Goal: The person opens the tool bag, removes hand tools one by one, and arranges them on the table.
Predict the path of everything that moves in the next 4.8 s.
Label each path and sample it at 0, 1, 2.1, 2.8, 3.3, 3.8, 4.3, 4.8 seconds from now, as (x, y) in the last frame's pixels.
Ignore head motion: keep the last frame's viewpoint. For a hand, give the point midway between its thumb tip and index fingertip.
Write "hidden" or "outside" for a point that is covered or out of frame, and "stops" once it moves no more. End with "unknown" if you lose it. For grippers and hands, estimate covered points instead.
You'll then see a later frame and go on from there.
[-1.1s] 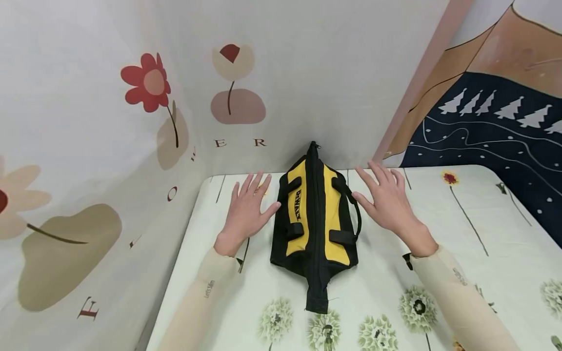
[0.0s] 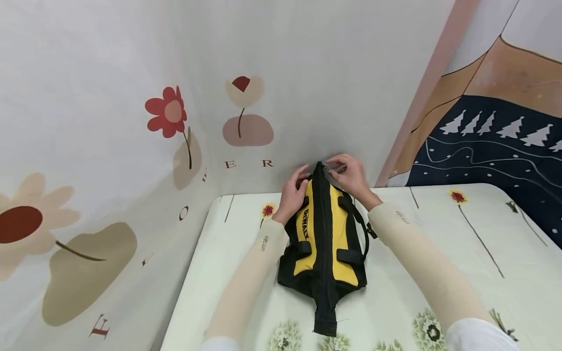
left hand: (300, 172) (299, 175) (297, 174) (296, 174) (297, 176) (310, 194) (293, 215) (271, 218)
right hand: (320, 167) (314, 164) (322, 232) (326, 305) (333, 257) (326, 230) (343, 234) (366, 234)

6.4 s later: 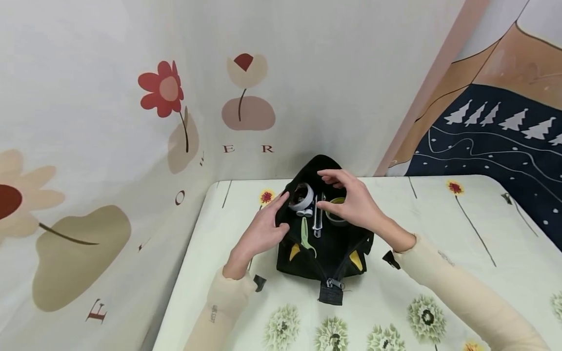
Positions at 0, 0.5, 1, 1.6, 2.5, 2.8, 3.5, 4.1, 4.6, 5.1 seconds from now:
right hand: (312, 189) (311, 203) (315, 210) (316, 209) (321, 211) (322, 212) (324, 213) (320, 214) (318, 214) (322, 207)

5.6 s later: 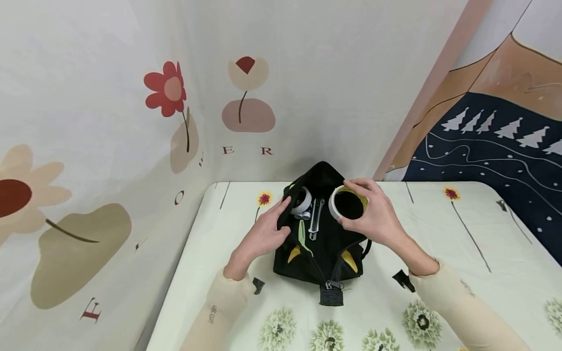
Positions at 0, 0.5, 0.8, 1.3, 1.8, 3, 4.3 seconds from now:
tape roll with yellow core: (348, 205) (371, 201) (384, 202) (395, 205) (398, 210) (392, 225) (389, 228)
left hand: (281, 212) (281, 212) (281, 212) (281, 212) (281, 212) (279, 211) (269, 212)
right hand: (336, 201) (359, 197) (372, 198) (384, 201) (386, 206) (380, 221) (377, 224)

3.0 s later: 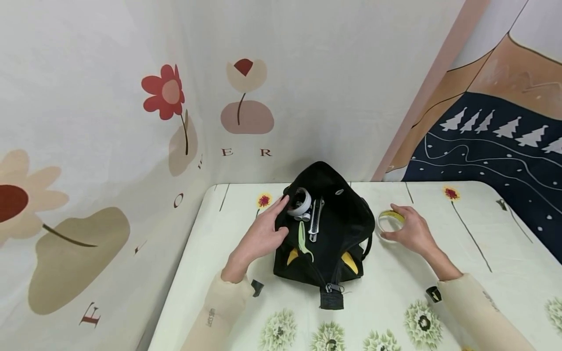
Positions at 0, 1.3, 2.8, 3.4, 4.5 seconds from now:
left hand: (278, 212) (269, 214) (267, 211) stops
right hand: (380, 222) (377, 225) (337, 176) (311, 175) (296, 203)

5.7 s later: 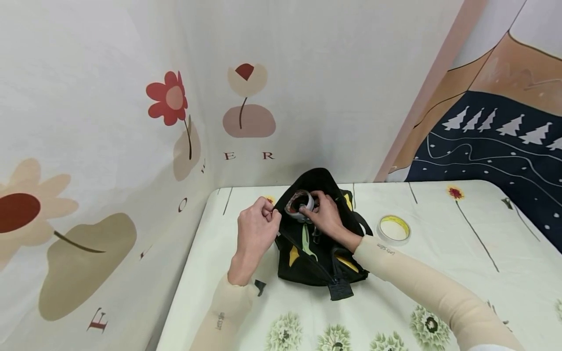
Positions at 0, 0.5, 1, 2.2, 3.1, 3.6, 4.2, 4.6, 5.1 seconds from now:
white tape roll: (299, 206) (299, 206) (301, 207) (308, 214) (325, 208) (343, 205) (366, 209) (384, 209) (403, 212)
right hand: (299, 202) (298, 203) (300, 205) (311, 209) (331, 203) (350, 202) (372, 204) (391, 204) (409, 206)

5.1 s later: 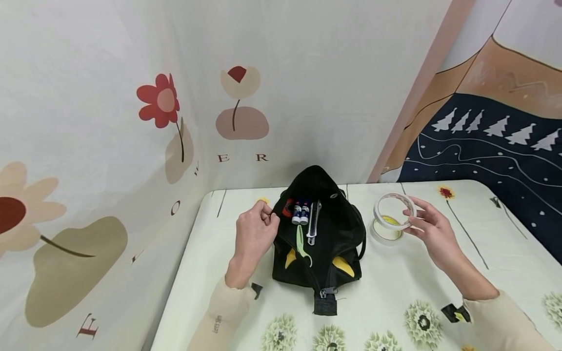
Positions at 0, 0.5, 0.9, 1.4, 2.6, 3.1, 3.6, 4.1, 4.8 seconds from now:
white tape roll: (394, 212) (409, 217) (420, 220) (424, 227) (421, 231) (420, 231) (420, 231) (420, 231) hidden
right hand: (400, 205) (413, 211) (423, 214) (433, 221) (429, 226) (430, 225) (429, 225) (424, 212) (387, 197)

